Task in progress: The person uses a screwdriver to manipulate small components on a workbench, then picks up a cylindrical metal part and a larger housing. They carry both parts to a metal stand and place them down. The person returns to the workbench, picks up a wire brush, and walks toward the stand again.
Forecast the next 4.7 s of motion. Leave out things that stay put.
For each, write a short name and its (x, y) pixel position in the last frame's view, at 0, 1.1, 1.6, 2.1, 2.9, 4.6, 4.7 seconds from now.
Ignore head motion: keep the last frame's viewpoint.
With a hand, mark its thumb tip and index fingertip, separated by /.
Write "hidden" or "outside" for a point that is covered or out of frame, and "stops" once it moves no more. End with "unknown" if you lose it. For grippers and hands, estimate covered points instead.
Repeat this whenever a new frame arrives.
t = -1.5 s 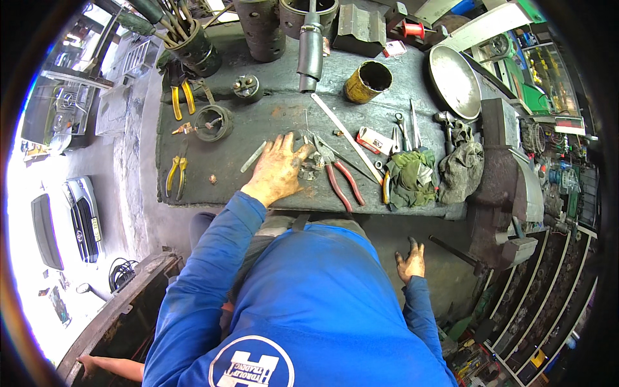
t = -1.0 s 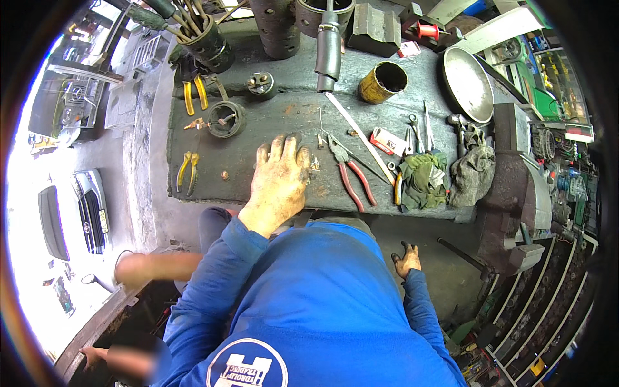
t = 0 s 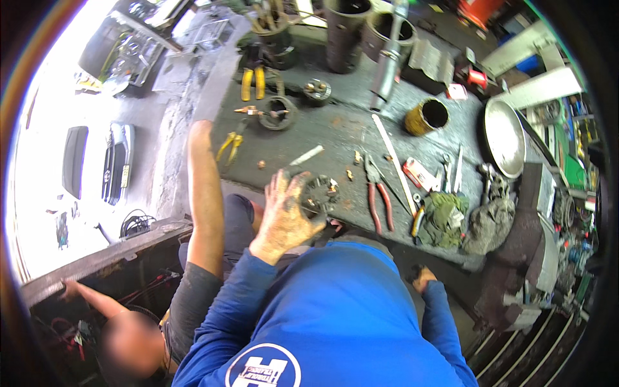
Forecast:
round metal brush holder plate: (317, 195) (266, 254) (267, 240) (269, 230) (278, 238) (315, 315) (319, 315)
left hand: (317, 213)/(307, 175) (296, 259)/(255, 233) (297, 250)/(258, 223) (297, 238)/(259, 217) (301, 244)/(266, 225) (314, 311)/(321, 283) (318, 311)/(325, 283)
right hand: (407, 280)/(413, 269) (329, 153)/(326, 134) (327, 177)/(326, 158) (307, 171)/(303, 162) (308, 174)/(304, 165) (381, 277)/(382, 266) (383, 276)/(385, 265)

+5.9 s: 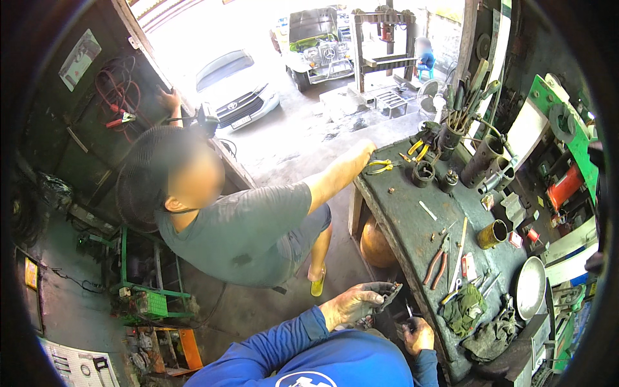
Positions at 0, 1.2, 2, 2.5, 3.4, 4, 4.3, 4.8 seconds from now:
round metal brush holder plate: (389, 296) (360, 254) (380, 245) (380, 244) (379, 244) (367, 238) (374, 239) (373, 249)
left hand: (380, 299)/(395, 289) (350, 253)/(361, 244) (373, 244)/(378, 238) (372, 245)/(377, 238) (372, 245)/(376, 238) (361, 239)/(368, 230) (368, 242)/(373, 236) (369, 249)/(373, 242)
right hand: (404, 327)/(409, 322) (386, 282)/(391, 273) (398, 276)/(398, 267) (396, 270)/(397, 262) (396, 268)/(396, 261) (427, 192)/(431, 162) (450, 193)/(441, 151) (462, 212)/(448, 156)

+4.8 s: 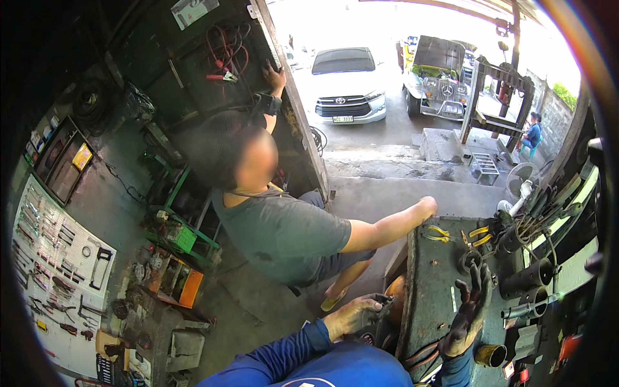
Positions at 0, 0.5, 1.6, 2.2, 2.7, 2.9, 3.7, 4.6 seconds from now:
round metal brush holder plate: (383, 307) (385, 298) (379, 282) (375, 284) (381, 288) (384, 284) (448, 296) (426, 304)
left hand: (379, 305)/(388, 301) (376, 293)/(386, 291) (363, 274)/(379, 278) (353, 280)/(368, 280) (362, 284)/(376, 285) (368, 280)/(379, 283) (431, 312)/(446, 285) (322, 311)/(318, 302)
right hand: (461, 333)/(490, 269) (434, 302)/(451, 280) (550, 253)/(556, 253) (550, 238)/(553, 230) (554, 239)/(560, 233) (550, 231)/(561, 220) (416, 359)/(426, 355) (438, 310)/(446, 300)

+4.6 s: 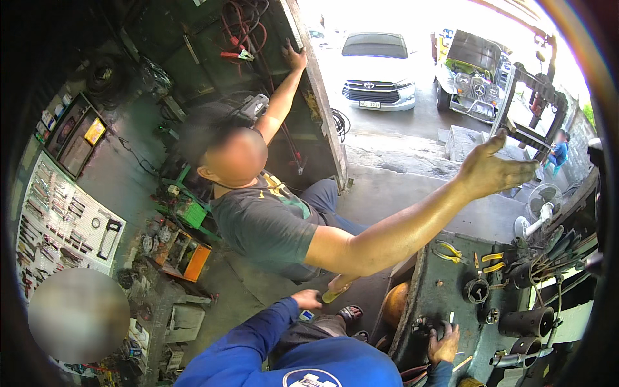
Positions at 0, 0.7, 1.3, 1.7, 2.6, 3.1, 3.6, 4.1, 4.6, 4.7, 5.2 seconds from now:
round metal brush holder plate: (422, 326) (422, 326) (422, 326) (422, 326) (422, 326) (422, 326) (422, 326) (421, 329) (422, 328) (417, 333) (394, 339)
left hand: (319, 309)/(317, 297) (290, 317)/(284, 315) (291, 322)/(282, 321) (294, 316)/(288, 315) (287, 317)/(279, 314) (285, 308)/(283, 303) (357, 328)/(369, 312) (410, 322)/(433, 322) (405, 332)/(431, 317) (401, 338)/(422, 324) (393, 322)/(395, 335)
right hand: (434, 332)/(444, 323) (396, 337)/(402, 329) (398, 337)/(404, 330) (394, 337)/(401, 329) (388, 340)/(396, 332) (411, 337)/(421, 330) (388, 362)/(396, 355) (375, 386)/(387, 384) outside outside (396, 382)/(402, 383)

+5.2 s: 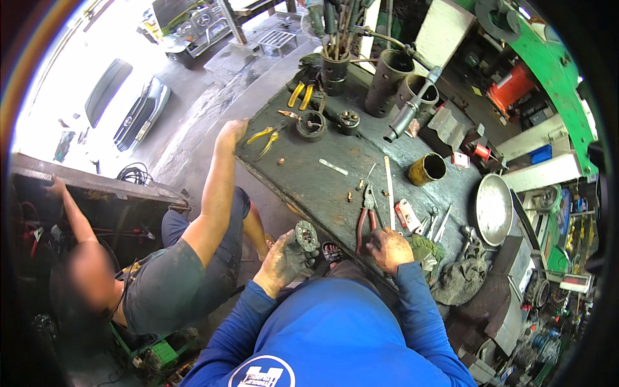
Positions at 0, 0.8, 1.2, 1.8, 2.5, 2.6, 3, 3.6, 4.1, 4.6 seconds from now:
round metal brush holder plate: (307, 236) (329, 247) (361, 312) outside (474, 370) (476, 369) (488, 373) (483, 373) (478, 383) outside
grey metal motor end cap: hidden hidden hidden (491, 368) (491, 368) (491, 368) (492, 364) (474, 379) outside outside
left hand: (287, 230)/(307, 231) (311, 243)/(328, 244) (345, 316)/(361, 302) outside/(420, 383) (471, 364)/(468, 367) (476, 361)/(473, 363) (483, 371)/(486, 367) (476, 373)/(480, 367) outside/(476, 374) outside
right hand: (370, 246)/(375, 239) (369, 313)/(378, 305) (362, 344)/(372, 335) (409, 386)/(415, 379) (482, 378)/(489, 375) (484, 370)/(494, 366) (484, 366)/(496, 358) (494, 374)/(504, 362) (517, 353)/(532, 336) (524, 355)/(537, 342)

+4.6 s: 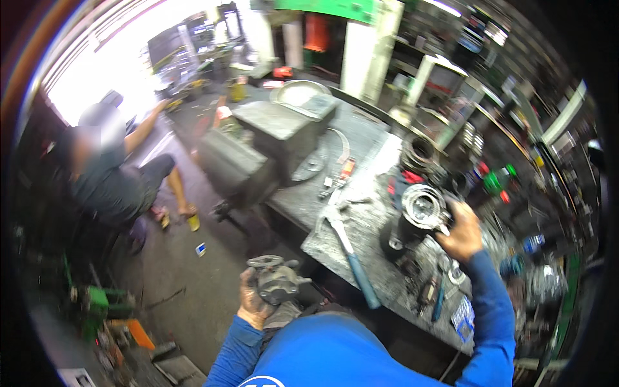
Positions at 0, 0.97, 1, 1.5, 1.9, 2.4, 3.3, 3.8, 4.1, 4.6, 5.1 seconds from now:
round metal brush holder plate: (265, 261) (120, 246) (119, 247) (103, 258) (96, 235) (109, 177) (130, 143) (129, 146) (123, 143) (127, 126) (148, 112)
grey metal motor end cap: (278, 284) (124, 257) (123, 257) (106, 259) (97, 237) (106, 179) (127, 146) (129, 146) (125, 141) (128, 130) (147, 117)
large dark starter motor housing: (416, 219) (171, 220) (170, 217) (191, 197) (203, 206) (224, 221) (186, 178) (173, 162) (168, 159) (161, 131) (176, 108)
left hand: (247, 268)/(280, 261) (112, 254)/(129, 243) (111, 255)/(126, 245) (97, 264)/(106, 257) (91, 239)/(101, 236) (100, 180)/(117, 177) (123, 144)/(134, 146) (123, 148)/(131, 149) (117, 144)/(125, 145) (121, 129)/(130, 126) (143, 112)/(151, 114)
right hand: (439, 231)/(446, 196) (190, 229)/(187, 202) (188, 225)/(184, 199) (202, 198)/(203, 187) (212, 210)/(217, 200) (230, 231)/(242, 224) (193, 181)/(197, 174) (178, 163)/(183, 158) (173, 158)/(178, 154) (162, 134)/(172, 130) (179, 112)/(187, 110)

